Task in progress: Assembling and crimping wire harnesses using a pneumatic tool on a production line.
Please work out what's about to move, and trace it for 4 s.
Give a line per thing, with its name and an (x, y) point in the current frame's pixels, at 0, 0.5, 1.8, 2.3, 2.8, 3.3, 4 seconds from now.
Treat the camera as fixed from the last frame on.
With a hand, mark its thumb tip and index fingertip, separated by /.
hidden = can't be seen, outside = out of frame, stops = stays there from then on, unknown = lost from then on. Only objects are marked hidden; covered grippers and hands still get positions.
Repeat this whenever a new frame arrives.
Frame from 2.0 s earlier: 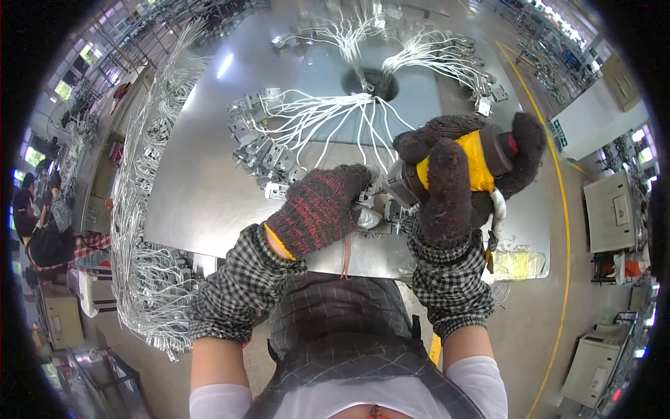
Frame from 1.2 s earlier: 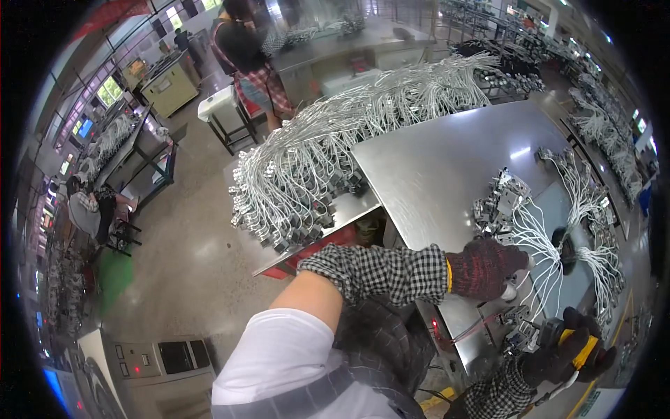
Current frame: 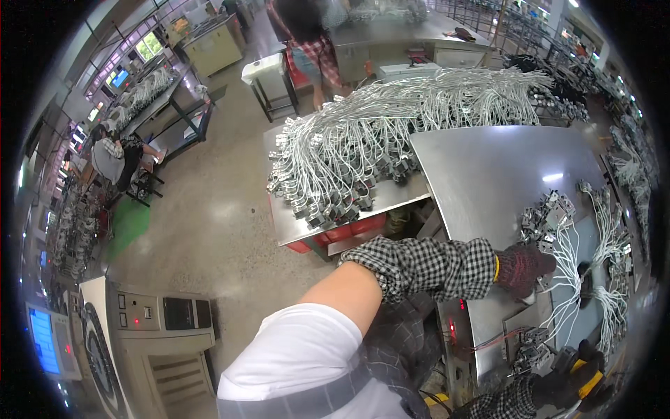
left hand: (525, 286)/(542, 274) (545, 313)/(555, 293) (562, 266)/(583, 243) (560, 270)/(588, 245) (548, 285)/(567, 272) (568, 235)/(589, 209) (541, 261)/(559, 244)
right hand: (593, 362)/(591, 352) (591, 362)/(599, 353) (587, 358)/(610, 382) (590, 358)/(612, 382) (591, 358)/(610, 385) stops

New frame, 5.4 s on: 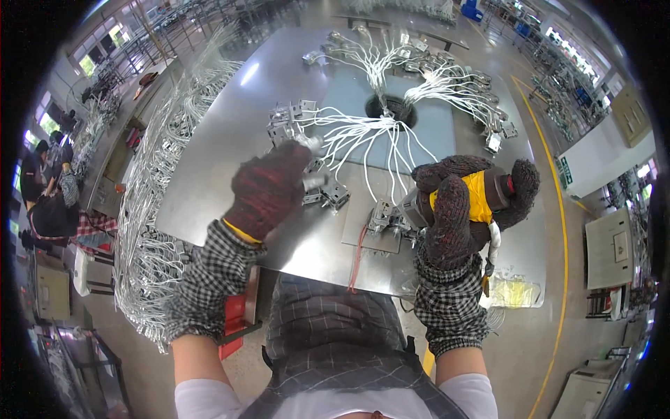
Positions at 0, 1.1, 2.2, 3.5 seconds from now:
left hand: (312, 177)/(312, 138) (326, 133)/(321, 128) (295, 108)/(276, 74) (297, 119)/(275, 78)

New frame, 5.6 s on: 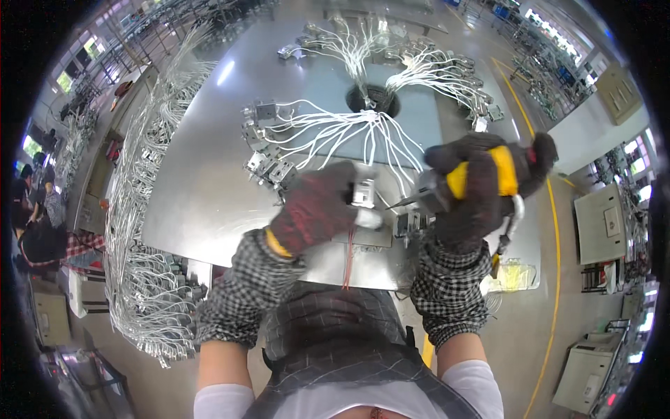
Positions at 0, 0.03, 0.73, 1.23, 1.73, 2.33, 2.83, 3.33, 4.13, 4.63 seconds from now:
yellow-taped power screwdriver: (478, 176) (468, 175) (466, 184) (464, 183) (456, 189) (457, 193) (453, 175) (463, 178) (468, 186) (452, 194)
metal component with white lead: (363, 192) (355, 190) (369, 202) (373, 208) (370, 212) (370, 212) (370, 212) (370, 212) hidden hidden
metal component with white lead: hidden hidden hidden hidden hidden hidden (291, 156) (322, 179) (374, 207) (400, 241)
left hand: (387, 220)/(377, 174) (383, 218)/(371, 173) (380, 234)/(372, 185) (371, 231)/(374, 193) (327, 128)/(313, 77) (315, 93)/(300, 73) (304, 171)/(302, 141) (345, 193)/(326, 152) (382, 232)/(376, 193) (333, 194)/(333, 185)
right hand: (487, 153)/(528, 126) (465, 157)/(507, 119) (463, 162)/(525, 139) (457, 165)/(529, 135) (445, 172)/(524, 153) (433, 175)/(512, 151) (431, 158)/(503, 121) (454, 158)/(517, 129) (455, 174)/(528, 143) (429, 171)/(514, 141)

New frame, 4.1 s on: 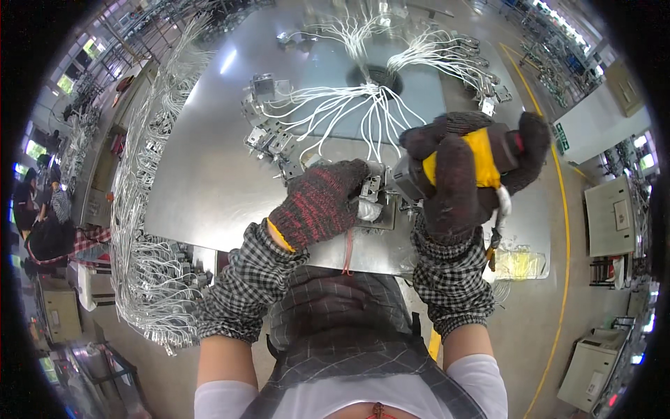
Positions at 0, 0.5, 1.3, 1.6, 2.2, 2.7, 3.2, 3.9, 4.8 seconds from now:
yellow-taped power screwdriver: (468, 160) (451, 169) (427, 151) (474, 156) (465, 163) (460, 163) (463, 162) (488, 166) (463, 159)
metal component with white lead: (372, 186) (399, 220) stops
metal component with white lead: hidden hidden (348, 178) (366, 181) (371, 188) (371, 188) (369, 191) (369, 191) hidden
metal component with white lead: hidden hidden hidden hidden hidden hidden (313, 142) (362, 187) (369, 187)
left hand: (382, 213)/(376, 173) (332, 175)/(332, 166) (349, 196)/(354, 160) (364, 200)/(366, 168) (371, 206)/(373, 170) (369, 207)/(372, 162) (323, 158)/(321, 119) (375, 218)/(369, 163) (382, 217)/(373, 172)
right hand: (452, 146)/(534, 114) (425, 144)/(518, 112) (397, 145)/(454, 81) (470, 137)/(530, 103) (446, 146)/(516, 113) (440, 145)/(528, 114) (440, 144)/(522, 111) (498, 145)/(566, 130) (453, 139)/(524, 111)

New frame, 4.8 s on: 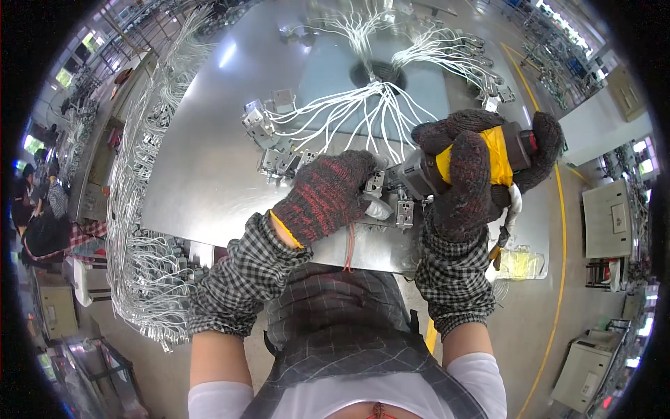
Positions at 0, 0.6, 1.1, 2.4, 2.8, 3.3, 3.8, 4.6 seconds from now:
yellow-taped power screwdriver: (473, 158) (456, 146) (462, 150) (499, 159) (480, 162) (468, 161) (498, 153) (482, 156)
metal component with white lead: (374, 183) (396, 188) (396, 188) (396, 188) (396, 188) (396, 188) hidden hidden
metal component with white lead: hidden hidden (338, 194) (370, 177) (377, 182) (399, 196) stops
left hand: (385, 215)/(377, 168) (338, 205)/(334, 195) (347, 215)/(345, 176) (382, 205)/(374, 161) (381, 207)/(372, 168) (346, 201)/(348, 149) (367, 191)/(374, 144) (379, 208)/(370, 160)
right hand: (465, 138)/(534, 113) (427, 128)/(510, 89) (434, 132)/(512, 99) (513, 139)/(576, 131) (476, 138)/(550, 121) (447, 141)/(534, 122) (501, 135)/(558, 113) (476, 133)/(544, 115)

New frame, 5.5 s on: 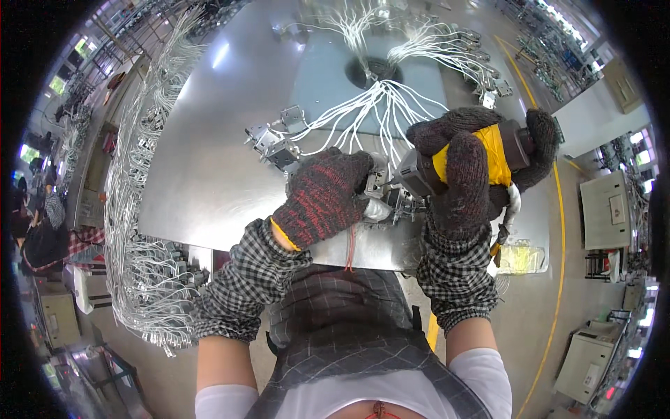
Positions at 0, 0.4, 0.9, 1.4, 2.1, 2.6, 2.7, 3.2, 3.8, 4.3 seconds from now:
yellow-taped power screwdriver: (471, 158) (471, 162) (477, 155) (486, 154) (468, 161) (480, 149) (481, 152) (523, 147) (435, 173) (473, 155)
metal component with white lead: hidden (333, 187) (348, 185) (368, 179) (373, 187) hidden hidden hidden hidden hidden
metal component with white lead: hidden hidden hidden hidden (301, 165) (340, 145) (344, 143) (386, 175) hidden hidden
left hand: (383, 211)/(375, 164) (347, 206)/(360, 145) (363, 209)/(361, 162) (376, 207)/(375, 160) (309, 183)/(320, 136) (346, 165)/(333, 141) (347, 173)/(341, 143) (390, 213)/(378, 161) (357, 206)/(357, 160) (370, 204)/(362, 159)
right hand: (465, 142)/(540, 111) (456, 143)/(533, 116) (472, 142)/(540, 110) (484, 132)/(550, 108) (469, 145)/(527, 117) (469, 138)/(484, 111) (464, 157)/(499, 121) (508, 135)/(508, 108) (415, 184)/(416, 151) (456, 158)/(467, 113)

